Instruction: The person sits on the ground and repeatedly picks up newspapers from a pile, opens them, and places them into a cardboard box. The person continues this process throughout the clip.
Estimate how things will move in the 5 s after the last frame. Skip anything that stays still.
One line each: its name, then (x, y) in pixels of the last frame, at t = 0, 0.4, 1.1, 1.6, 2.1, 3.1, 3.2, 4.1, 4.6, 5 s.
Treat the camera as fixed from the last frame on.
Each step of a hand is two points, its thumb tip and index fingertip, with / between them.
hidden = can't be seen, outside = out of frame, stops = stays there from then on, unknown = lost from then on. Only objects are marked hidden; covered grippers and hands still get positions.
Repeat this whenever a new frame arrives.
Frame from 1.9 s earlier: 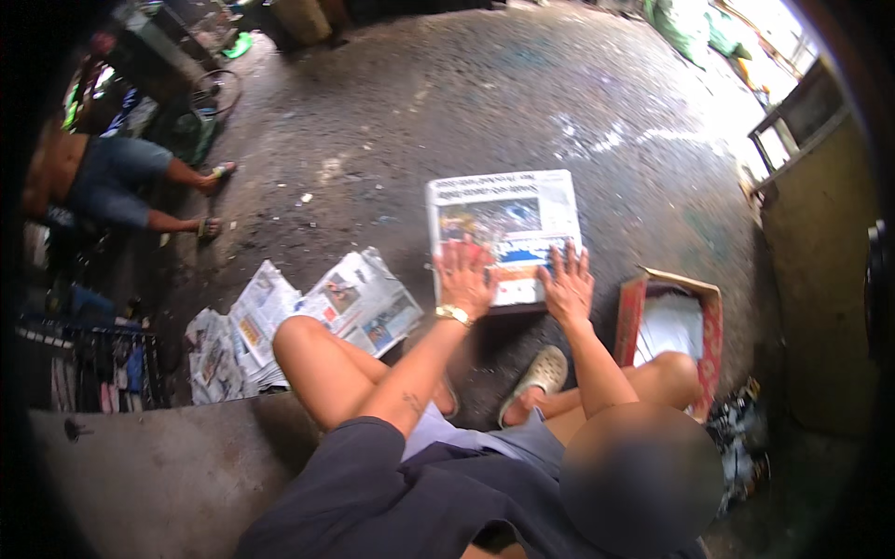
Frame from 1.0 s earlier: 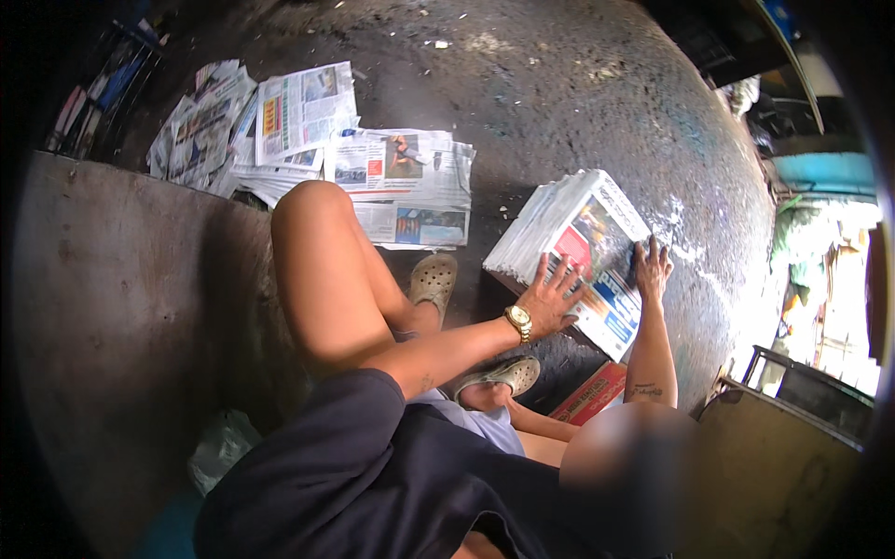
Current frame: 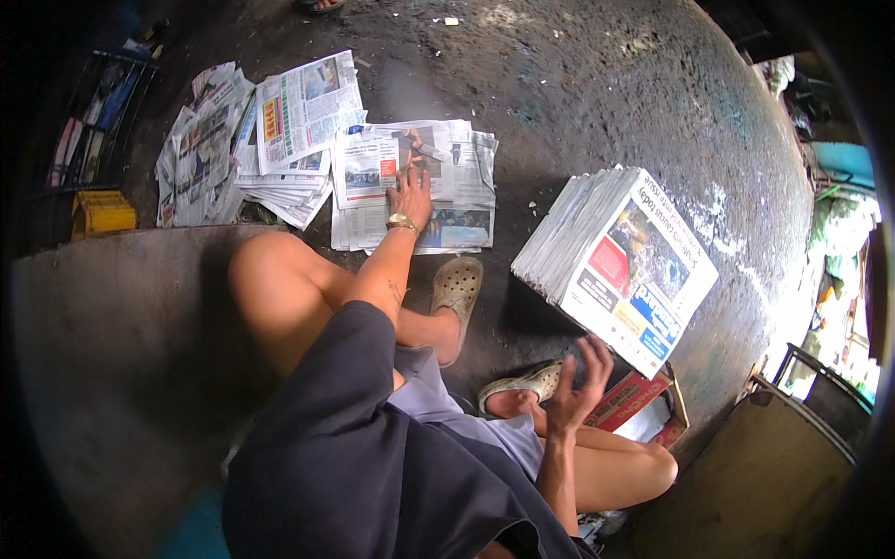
tabloid newspaper with red masthead and colorful photo: (397, 158) (426, 190) (502, 334) (534, 337) (636, 300) (601, 341) (625, 319) (629, 265) stops
left hand: (423, 191)/(423, 169) (412, 142)/(411, 135) (501, 323)/(506, 309) (525, 305)/(527, 305) (627, 348)/(638, 309) (610, 357)/(614, 329) (615, 332)/(618, 297) (554, 263)/(528, 255) (550, 266)/(532, 255) (622, 294)/(640, 254)
right hand: (570, 358)/(582, 341) (546, 323)/(559, 302) (559, 357)/(556, 318) (615, 330)/(626, 316) (607, 357)/(621, 319) (629, 383)/(633, 347) (637, 375)/(642, 344) (648, 324)/(669, 317) stops

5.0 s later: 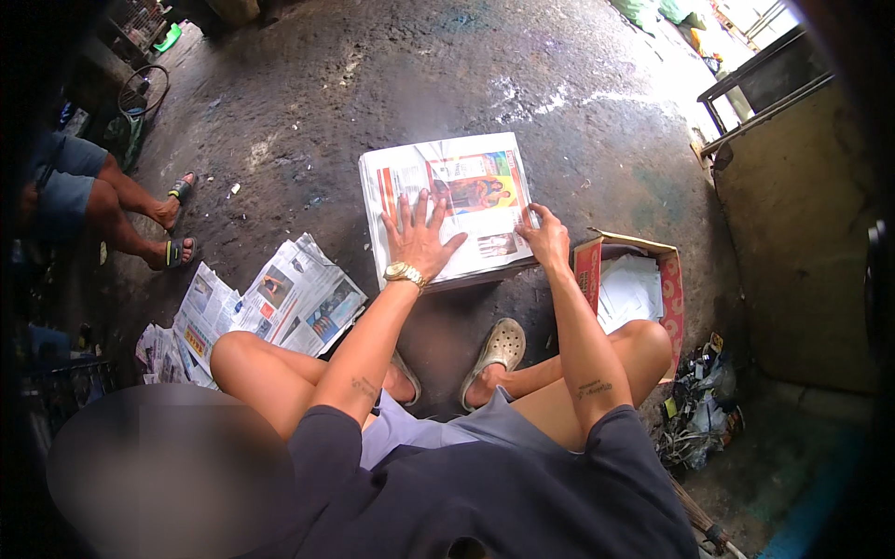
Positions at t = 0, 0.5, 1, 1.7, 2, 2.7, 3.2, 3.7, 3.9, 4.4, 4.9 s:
tabloid newspaper with red masthead and colorful photo: (274, 289) (274, 289) (275, 305) (322, 321) (281, 308) (278, 202) (412, 234) (456, 218) (453, 221) (449, 212) (443, 208)
left hand: (460, 234)/(439, 197) (470, 230)/(450, 197) (304, 305)/(293, 293) (357, 307)/(346, 300) (308, 282)/(306, 294) (198, 176)/(279, 142) (310, 166)/(346, 158) (381, 181)/(374, 194) (372, 200)/(366, 209) (375, 189)/(354, 182) (447, 237)/(426, 200)
right hand: (518, 227)/(533, 205) (483, 250)/(490, 220) (498, 256)/(502, 228) (493, 257)/(500, 232) (449, 258)/(453, 230) (298, 343)/(323, 162) (447, 232)/(439, 217) (527, 199)/(538, 188) (518, 203)/(532, 187) (520, 192)/(534, 173) (483, 222)/(484, 195)

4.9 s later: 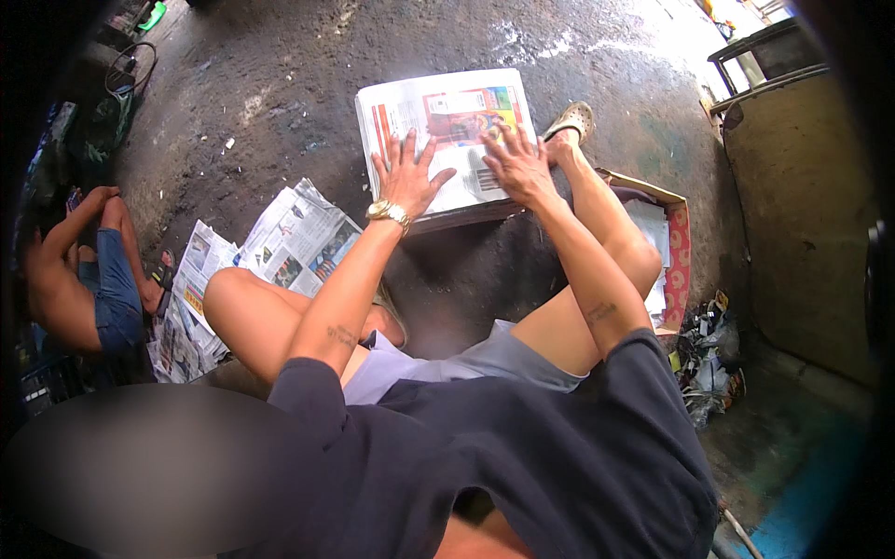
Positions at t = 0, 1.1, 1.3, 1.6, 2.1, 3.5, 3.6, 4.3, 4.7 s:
Sunday Bulletin broadsheet newspaper: (298, 245) (298, 245) (298, 245) (301, 253) (291, 264) (278, 341) (273, 348) (211, 424) (211, 436)
left hand: (453, 173)/(431, 137) (409, 195)/(385, 173) (397, 183)/(369, 177) (364, 236)/(347, 237) (337, 219)/(326, 223) (192, 393)/(204, 368) (196, 397)/(205, 373) (193, 372)/(202, 364) (187, 372)/(185, 359)
right hand: (489, 160)/(490, 133) (533, 179)/(547, 155) (551, 179)/(564, 154) (577, 206)/(584, 188) (518, 252)/(512, 238) (376, 269)/(371, 263) (375, 264)/(369, 247) (249, 378)/(225, 383) (230, 371)/(201, 387)

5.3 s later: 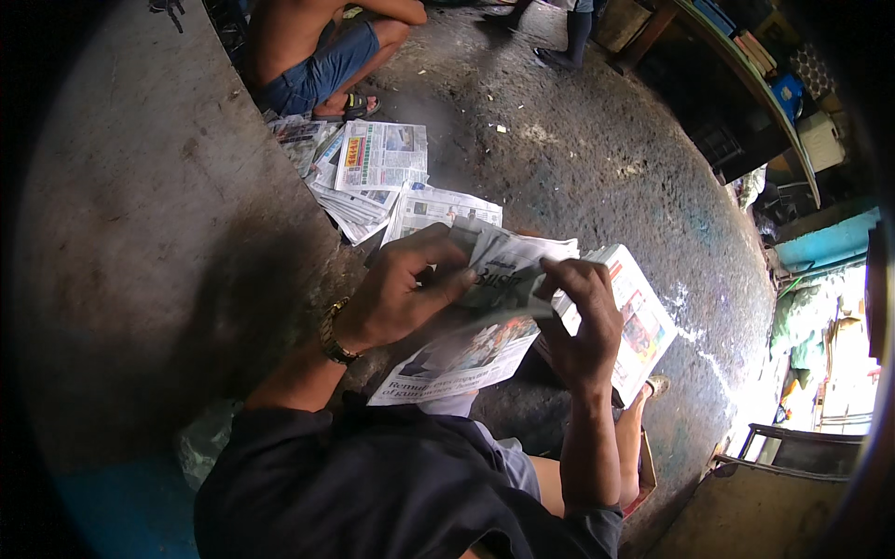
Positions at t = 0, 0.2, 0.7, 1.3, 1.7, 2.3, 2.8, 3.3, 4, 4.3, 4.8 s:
Sunday Bulletin broadsheet newspaper: (473, 310) (473, 302) (460, 312) (465, 298) (487, 299) (500, 303) (497, 309) (496, 309) (492, 293) (486, 287) (479, 279)
left hand: (469, 282)/(464, 268) (447, 248)/(446, 249) (445, 235)/(449, 236) (426, 226)/(432, 234) (390, 221)/(404, 228) (423, 179)/(426, 185) (441, 183)/(441, 178) (451, 173)/(441, 164) (413, 178)/(394, 171) (397, 175)/(377, 169) (385, 177)/(370, 173)
right hand: (532, 306)/(535, 281) (540, 328)/(544, 306) (490, 236)/(492, 216) (462, 223)/(463, 209) (588, 262)/(594, 241) (593, 268)/(596, 250) (593, 258)/(589, 252) (593, 257)/(592, 255) (533, 383)/(528, 375) (525, 395)/(515, 363) (520, 351)/(518, 336)

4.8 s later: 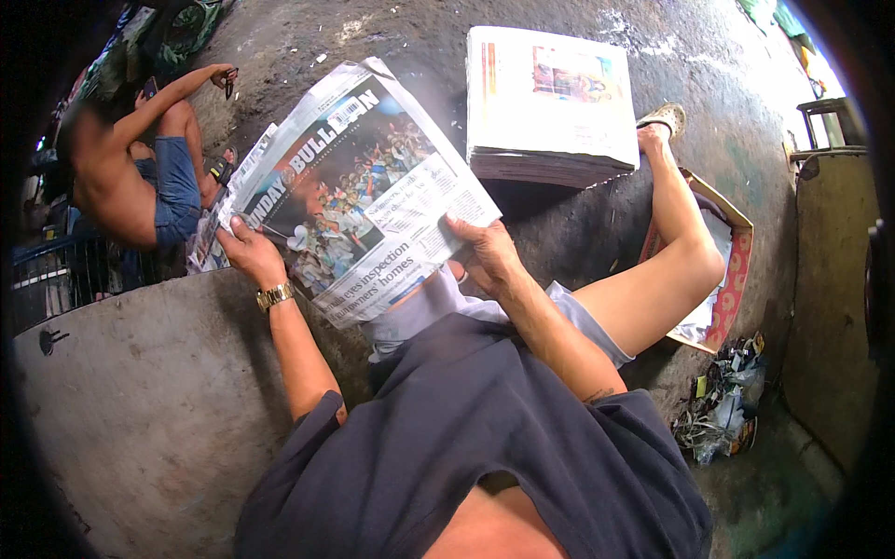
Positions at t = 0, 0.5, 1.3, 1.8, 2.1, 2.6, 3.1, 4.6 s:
Sunday Bulletin broadsheet newspaper: (361, 196) (341, 206) (376, 200) (375, 192) (371, 160) (563, 90) (560, 91) (534, 75)
left hand: (231, 219)/(227, 225) (254, 210)/(254, 212) (301, 179)/(323, 172) (304, 238)/(334, 224) (299, 240)/(288, 207) (470, 104)/(462, 92) (472, 112)/(457, 102) (460, 129)/(447, 127)
right hand: (449, 216)/(443, 201) (492, 205)/(480, 210) (440, 212)/(443, 219) (471, 187)/(456, 191) (520, 167)/(516, 153) (620, 132)/(636, 116) (618, 137)/(629, 125) (664, 156)/(676, 144)

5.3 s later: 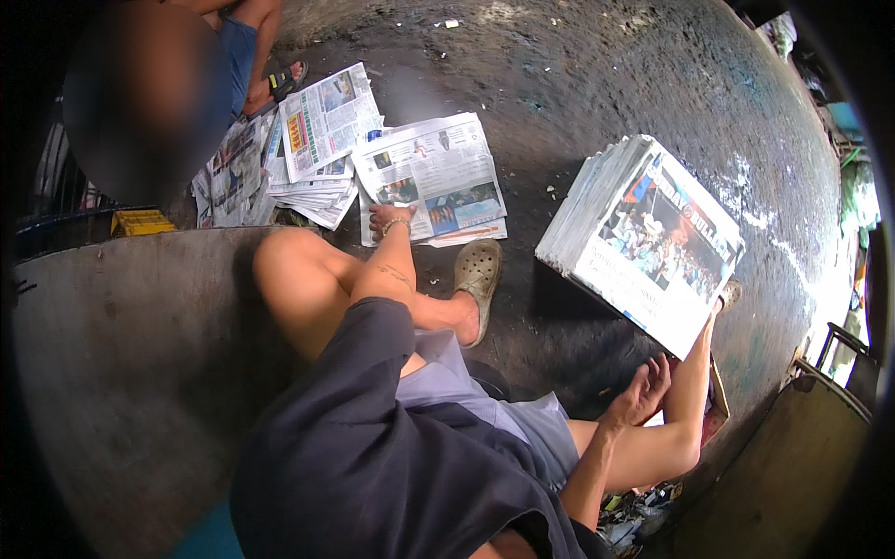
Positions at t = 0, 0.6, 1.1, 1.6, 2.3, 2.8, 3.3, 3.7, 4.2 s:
Sunday Bulletin broadsheet newspaper: (429, 176) (435, 151) (702, 370) (631, 375) (659, 249) (658, 246) (666, 247) stops
left hand: (412, 207)/(374, 210) (377, 191)/(352, 152) (494, 215)/(520, 177) (567, 263)/(590, 226) (590, 177)/(591, 159) (587, 173)/(591, 154) (647, 261)/(653, 215) (660, 281)/(662, 234) (656, 300)/(661, 255)
right hand: (644, 367)/(660, 357) (598, 271)/(611, 243) (707, 415)/(712, 389) (661, 394)/(691, 373) (685, 297)/(698, 287) (693, 295)/(705, 287) (667, 281)/(686, 264) (678, 256)/(692, 234) (641, 166)/(648, 144)

